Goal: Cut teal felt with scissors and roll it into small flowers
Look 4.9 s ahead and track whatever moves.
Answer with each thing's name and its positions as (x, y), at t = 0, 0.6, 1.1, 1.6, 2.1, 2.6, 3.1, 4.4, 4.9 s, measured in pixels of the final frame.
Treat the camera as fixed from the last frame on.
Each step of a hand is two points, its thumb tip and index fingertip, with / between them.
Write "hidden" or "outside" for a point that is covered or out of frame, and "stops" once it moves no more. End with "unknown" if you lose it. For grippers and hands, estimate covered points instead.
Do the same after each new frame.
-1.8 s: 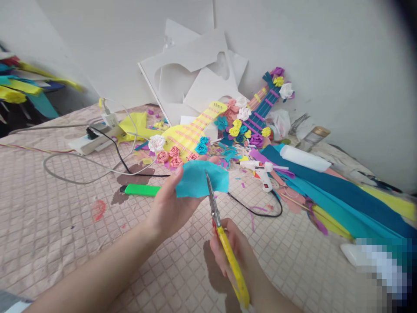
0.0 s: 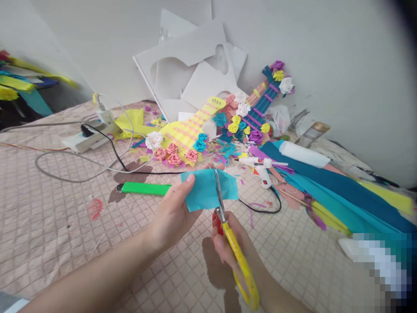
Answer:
yellow and red handled scissors: (226, 227) (226, 227) (225, 227) (225, 226) (224, 226) (222, 219) (239, 206) (250, 199) (255, 196)
teal felt piece: (207, 189) (208, 190) (208, 190) (208, 190) (207, 189) (204, 188) (189, 170) (225, 209) (227, 209)
left hand: (197, 172)/(215, 167) (198, 175)/(221, 171) (197, 175)/(223, 171) (198, 175)/(223, 171) (198, 174)/(221, 172) (197, 173)/(212, 173) (185, 161)/(199, 156) (227, 199)/(235, 201) (225, 201)/(214, 217)
right hand: (210, 233)/(215, 231) (211, 230)/(214, 231) (210, 230)/(215, 232) (212, 230)/(217, 234) (212, 226)/(216, 234) (220, 218)/(213, 237) (234, 209)/(232, 223) (232, 207)/(244, 202) (235, 203)/(245, 201)

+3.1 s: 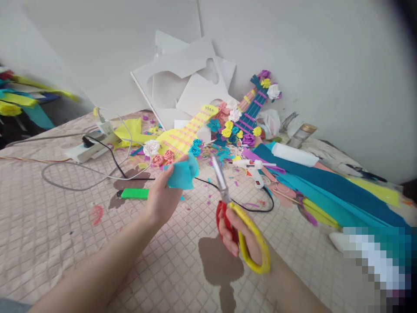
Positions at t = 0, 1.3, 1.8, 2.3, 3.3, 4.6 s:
yellow and red handled scissors: (229, 205) (239, 198) (244, 195) (226, 216) hidden (249, 204)
teal felt piece: (182, 174) (216, 208) (218, 208) (191, 178) (187, 176) (213, 208)
left hand: (179, 166)/(192, 161) (218, 199)/(226, 201) (216, 201)/(207, 216) (179, 175)/(170, 197) (178, 173)/(177, 191) (206, 192)/(222, 199)
right hand: (224, 207)/(223, 221) (222, 206)/(234, 201) (225, 203)/(236, 200) (208, 234)/(215, 218) unknown

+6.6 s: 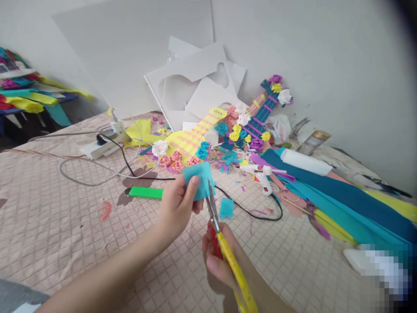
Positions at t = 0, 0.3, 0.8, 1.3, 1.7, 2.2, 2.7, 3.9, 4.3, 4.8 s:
left hand: (199, 177)/(198, 195) (205, 185)/(205, 196) (211, 193)/(205, 198) (209, 193)/(204, 198) (208, 193)/(205, 197) (208, 193)/(204, 196) (206, 191)/(203, 193) (208, 194)/(205, 194) (201, 187)/(202, 202) (194, 185)/(198, 206)
right hand: (200, 261)/(206, 238) (204, 257)/(207, 234) (205, 249)/(210, 232) (202, 253)/(209, 232) (205, 251)/(209, 233) (206, 251)/(209, 235) (202, 255)/(207, 235) (200, 247)/(208, 235) (205, 248)/(211, 239) (205, 245)/(210, 240)

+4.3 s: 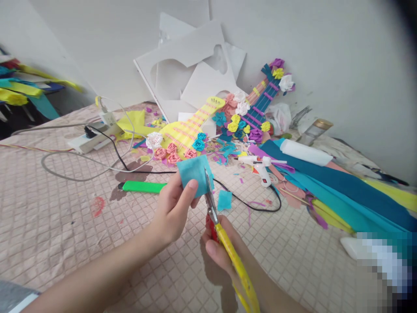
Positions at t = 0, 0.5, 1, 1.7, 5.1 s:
left hand: (195, 180)/(196, 195) (187, 178)/(192, 200) (184, 177)/(190, 197) (183, 175)/(189, 197) (185, 170)/(186, 196)

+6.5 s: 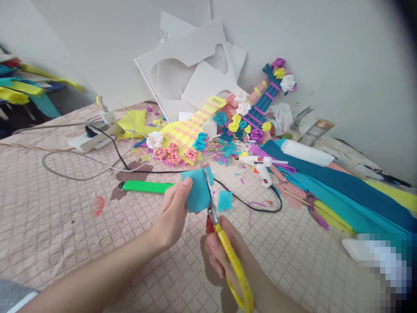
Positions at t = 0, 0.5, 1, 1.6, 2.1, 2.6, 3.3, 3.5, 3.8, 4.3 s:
yellow and red handled scissors: (218, 228) (217, 224) (216, 221) (221, 212) (263, 194) (312, 180) (309, 180) (304, 180) (293, 182) (269, 194)
teal felt piece: (197, 189) (197, 189) (196, 183) (193, 179) (207, 158) (234, 153) (232, 153) (230, 151) (240, 154) (237, 203)
left hand: (194, 178)/(191, 199) (195, 178)/(191, 200) (191, 170)/(210, 171) (189, 167)/(204, 167) (207, 146)/(222, 145) (239, 137)/(236, 134) (233, 150)/(230, 147) (229, 145)/(226, 144) (235, 155)/(230, 160) (244, 209)/(241, 209)

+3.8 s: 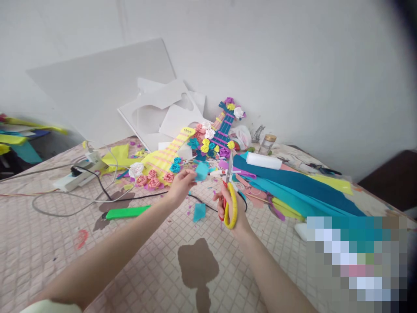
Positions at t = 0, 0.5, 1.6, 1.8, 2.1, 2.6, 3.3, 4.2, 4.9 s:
yellow and red handled scissors: (229, 185) (217, 197) (219, 194) (227, 190) (242, 182) (261, 203) (253, 209) stops
teal felt piece: (201, 171) (200, 209) (195, 208) (194, 212) (193, 214) (193, 213) (195, 215) (198, 207) (195, 204)
left hand: (198, 173)/(196, 177) (203, 212)/(204, 213) (197, 219)/(196, 223) (193, 219)/(193, 219) (190, 215)/(190, 209) (187, 215)/(191, 210) (194, 214)/(193, 211) (192, 211)/(194, 209) (192, 211)/(189, 209)
right hand: (221, 184)/(222, 194) (203, 205)/(214, 199) (205, 199)/(214, 198) (213, 192)/(222, 194) (227, 185)/(236, 186) (258, 211)/(258, 205) (204, 202)/(202, 202) (207, 199)/(208, 197) (202, 207)/(202, 206)

